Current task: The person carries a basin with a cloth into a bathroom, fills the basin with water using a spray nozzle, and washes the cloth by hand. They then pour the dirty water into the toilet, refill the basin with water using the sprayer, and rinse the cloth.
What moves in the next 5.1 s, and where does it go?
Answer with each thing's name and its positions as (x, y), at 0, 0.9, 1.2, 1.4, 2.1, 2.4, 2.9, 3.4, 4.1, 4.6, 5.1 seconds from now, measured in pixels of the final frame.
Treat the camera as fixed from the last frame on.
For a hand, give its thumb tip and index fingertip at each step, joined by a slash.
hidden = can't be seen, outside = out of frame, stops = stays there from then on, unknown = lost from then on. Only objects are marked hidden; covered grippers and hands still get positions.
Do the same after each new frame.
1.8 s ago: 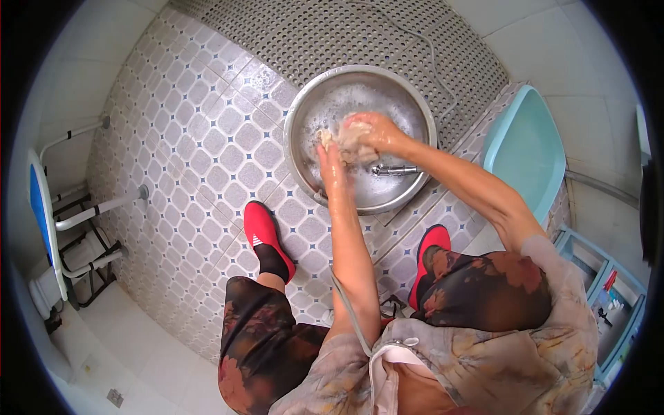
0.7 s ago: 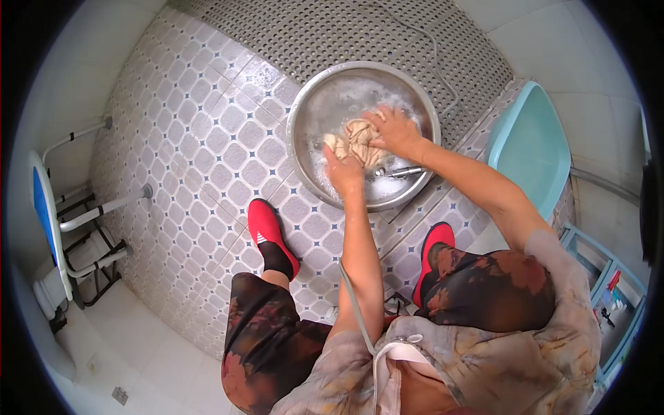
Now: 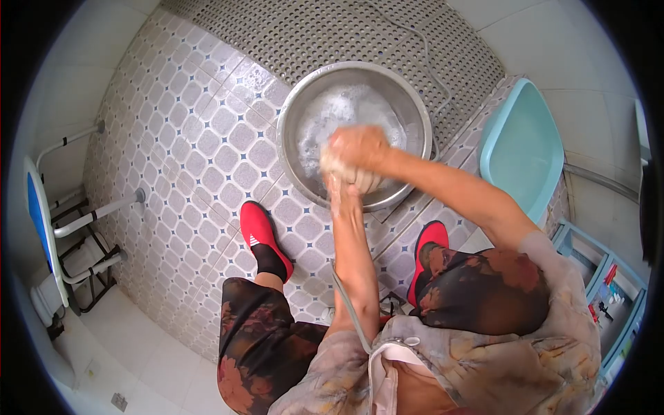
beige cloth: (351, 171) (337, 146) (331, 156) (368, 156) (346, 139) (368, 144) (362, 160) (377, 150) (370, 166) (353, 144) (337, 135)
left hand: (332, 151)/(352, 147) (317, 144)/(332, 137) (323, 138)/(342, 127) (339, 141)/(353, 132) (352, 153)/(329, 144) (347, 152)/(317, 147) (331, 145)/(327, 131) (361, 177)/(329, 163) (344, 144)/(356, 146) (327, 127)/(334, 127) (347, 160)/(318, 160)
right hand: (339, 148)/(344, 146) (348, 163)/(341, 140) (322, 198)/(325, 186) (353, 133)/(356, 134) (375, 143)/(363, 119) (360, 192)/(340, 144) (353, 161)/(344, 137) (400, 126)/(377, 113) (337, 127)/(340, 128) (355, 110)/(350, 102) (363, 146)/(361, 119)

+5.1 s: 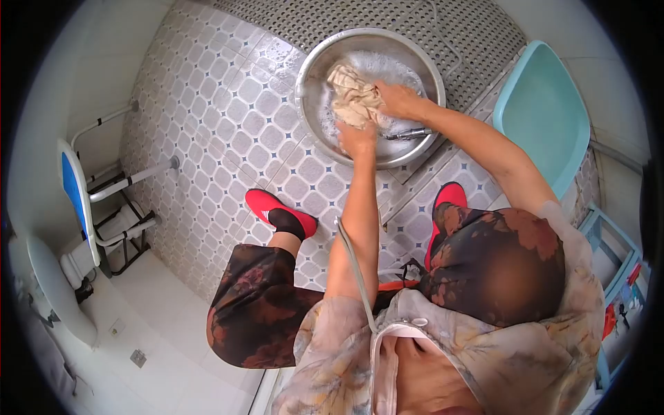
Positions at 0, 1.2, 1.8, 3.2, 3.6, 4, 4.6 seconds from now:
beige cloth: (355, 96) (358, 111) (363, 125) (359, 104) (360, 128) (367, 156) (351, 100)
left hand: (364, 120)/(339, 122) (336, 111)/(344, 117) (367, 107)/(365, 99) (319, 120)/(311, 110) (336, 112)/(343, 107) (350, 118)/(359, 111) (342, 115)/(325, 108)
right hand: (379, 106)/(377, 81) (365, 128)/(360, 110) (340, 96)/(354, 90) (376, 92)/(365, 76) (335, 177)/(334, 168) (351, 131)/(355, 130) (378, 88)/(375, 68)

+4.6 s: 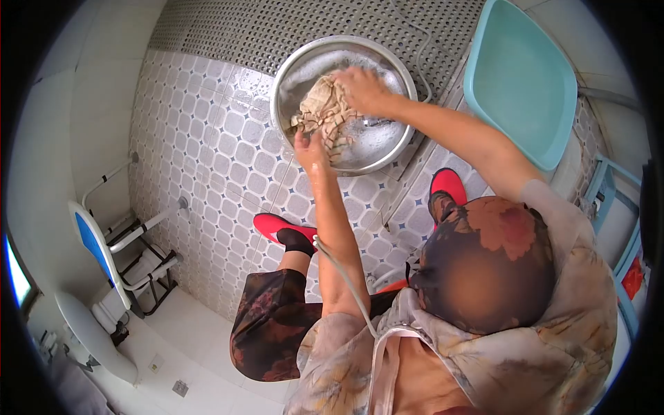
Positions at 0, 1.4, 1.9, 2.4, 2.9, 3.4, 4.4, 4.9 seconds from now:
beige cloth: (325, 112) (328, 115) (326, 132) (342, 147) (339, 117) (332, 136) (329, 114) (339, 139)
left hand: (317, 130)/(303, 125) (324, 128)/(300, 136) (305, 128)/(322, 118) (321, 122)/(331, 111) (342, 135)/(313, 116) (307, 132)/(319, 118) (315, 127)/(322, 141) (316, 126)/(335, 113)
right hand: (348, 94)/(340, 75) (360, 116)/(343, 92) (316, 185)/(310, 172) (316, 126)/(324, 124) (359, 110)/(348, 96) (317, 203)/(311, 192) (346, 91)/(335, 84) (348, 130)/(331, 128)

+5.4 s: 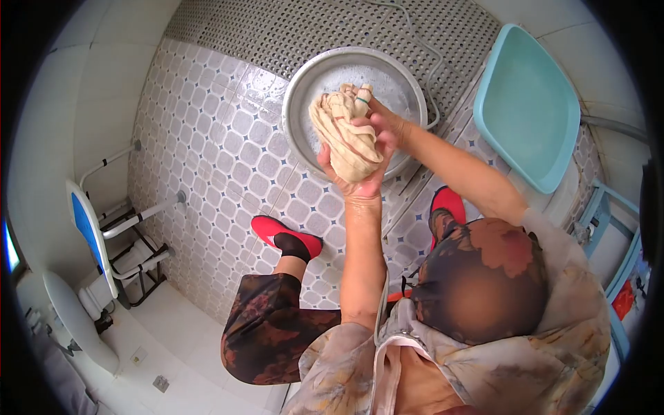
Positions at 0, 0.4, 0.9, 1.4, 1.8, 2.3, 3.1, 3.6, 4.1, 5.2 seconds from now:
beige cloth: (347, 132) (351, 133) (347, 125) (341, 117) (350, 129) (363, 136) (334, 143) (356, 143) (363, 171) (347, 218)
chrome spray nozzle: (397, 139) (397, 139) (397, 139) (397, 139) (397, 139) (397, 139) (397, 139) hidden hidden (382, 143)
left hand: (323, 153)/(347, 107) (331, 136)/(369, 122) (370, 139)/(347, 130) (353, 131)/(330, 132) (339, 123)/(368, 119) (374, 131)/(381, 132) (309, 143)/(299, 140) (396, 158)/(407, 162) (405, 200)/(408, 196) (331, 166)/(351, 186)
right hand: (352, 107)/(330, 101) (330, 103)/(327, 104) (342, 120)/(344, 109) (350, 104)/(346, 113) (363, 87)/(368, 81) (343, 120)/(333, 117) (338, 121)/(332, 111) (336, 131)/(326, 141) (347, 162)/(349, 169) (394, 147)/(389, 140)

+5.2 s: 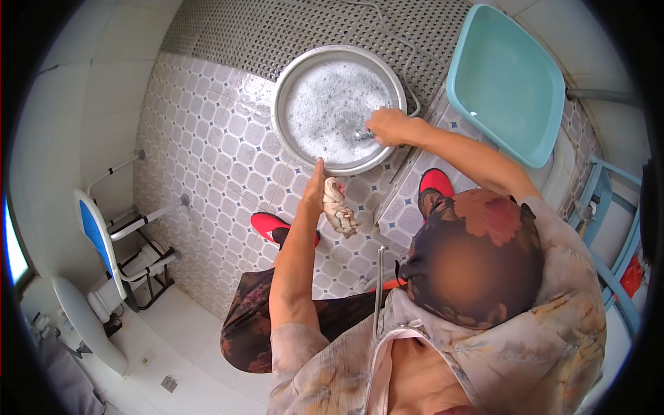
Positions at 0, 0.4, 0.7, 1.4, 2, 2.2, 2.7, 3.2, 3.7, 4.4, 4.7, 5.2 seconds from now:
beige cloth: (338, 207) (340, 200) (344, 200) (346, 201) (347, 202) (346, 201) (346, 200) (346, 200) (347, 199) (351, 196) (352, 194) (334, 196)
chrome spray nozzle: (367, 133) (365, 78) (358, 77) (366, 101) (384, 123) (384, 123) (384, 123) (381, 116) (358, 87) (398, 57) (404, 49) (392, 49)
teal plastic tub: (506, 85) (506, 85) (506, 85) (506, 85) (513, 82) (516, 72) (519, 60) stops
left hand: (319, 158)/(340, 177) (332, 161)/(335, 168) (334, 164)/(337, 166) (334, 164)/(337, 168) (332, 164)/(335, 167) (334, 166)/(338, 171) (334, 166)/(337, 171) (335, 163)/(340, 170) (336, 163)/(340, 169) (340, 166)/(343, 167) (336, 165)/(335, 163) (321, 167)/(313, 160)
right hand: (377, 135)/(373, 129) (375, 98)/(379, 85) (372, 90)/(372, 78) (386, 103)/(387, 89) (506, 127)/(499, 123) (511, 117)/(506, 113) (513, 90)/(502, 85) (377, 135)/(366, 127) (360, 98)/(364, 84) (391, 69)/(399, 54) (395, 52)/(402, 60) (386, 56)/(395, 55)

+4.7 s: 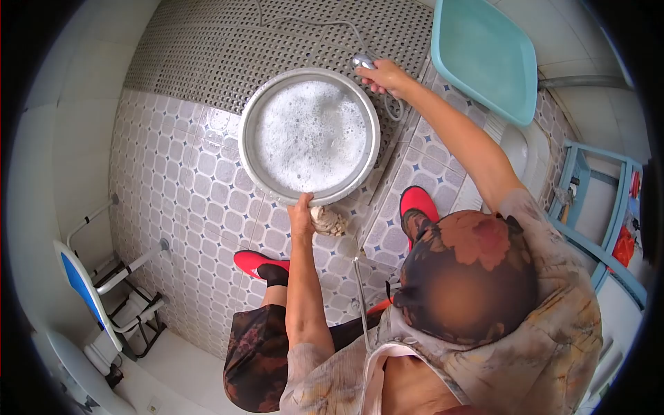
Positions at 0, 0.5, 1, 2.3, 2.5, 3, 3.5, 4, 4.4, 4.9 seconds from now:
beige cloth: (328, 221) (309, 227) (286, 247) (198, 162) (221, 173) (226, 109) (194, 92) (249, 163) (301, 214) (309, 241)
round metal basin: (309, 137) (309, 139) (346, 132) (368, 106) (387, 114) (463, 140) (445, 52) outside (250, 94) (271, 152)
chrome spray nozzle: (364, 65) (352, 67) (437, 70) hidden hidden hidden (483, 178) (536, 110) (251, 150) (212, 94)
left hand: (307, 194)/(307, 191) (292, 199)/(284, 192) (272, 201)/(260, 180) (240, 110)/(273, 77) (267, 123)/(288, 45) (331, 162)/(374, 45) (295, 101)/outside (212, 104)/(211, 85) (254, 186)/(247, 175) (267, 217)/(266, 208)
right hand: (355, 70)/(363, 77) (346, 75)/(355, 73) (431, 87)/(434, 95) (484, 156)/(470, 156) (488, 163)/(453, 144) (455, 170)/(475, 168) (476, 183)/(493, 183) (527, 131)/(528, 107) (275, 161)/(230, 113) (228, 102)/(213, 84)

